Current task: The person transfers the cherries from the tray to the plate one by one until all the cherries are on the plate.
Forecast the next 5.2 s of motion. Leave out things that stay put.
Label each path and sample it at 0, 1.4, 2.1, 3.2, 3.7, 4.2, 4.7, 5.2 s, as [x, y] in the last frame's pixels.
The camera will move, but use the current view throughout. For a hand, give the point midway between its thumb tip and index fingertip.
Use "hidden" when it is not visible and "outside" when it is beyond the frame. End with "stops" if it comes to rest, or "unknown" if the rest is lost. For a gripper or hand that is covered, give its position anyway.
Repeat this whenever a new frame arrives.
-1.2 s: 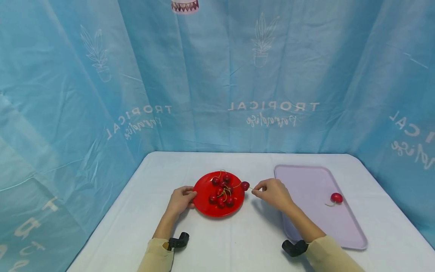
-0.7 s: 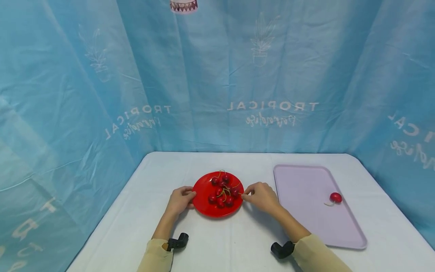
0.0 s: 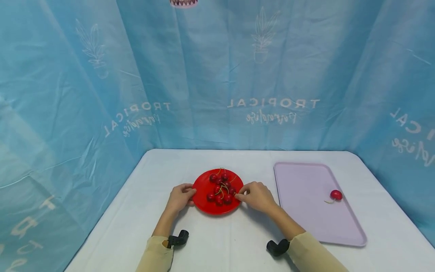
red cherry with stem: [336, 195] [336, 195] [336, 195] [336, 195] [336, 195] [332, 192] [323, 193] [320, 193]
right hand: [238, 197] [268, 191] [290, 194] [323, 202] [337, 203] [336, 202] [336, 202] [333, 200]

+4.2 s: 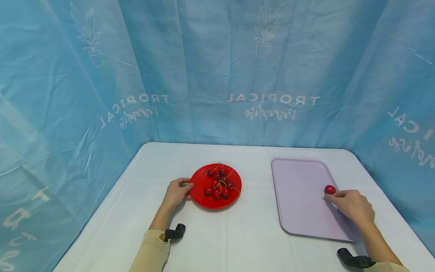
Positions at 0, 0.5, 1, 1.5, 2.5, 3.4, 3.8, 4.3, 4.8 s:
red cherry with stem: [330, 190] [321, 190] [318, 190] [310, 187] [286, 186] [254, 186] [244, 187] [234, 192] hidden
right hand: [332, 199] [332, 200] [330, 197] [319, 193] [295, 190] [263, 191] [254, 191] [243, 194] unknown

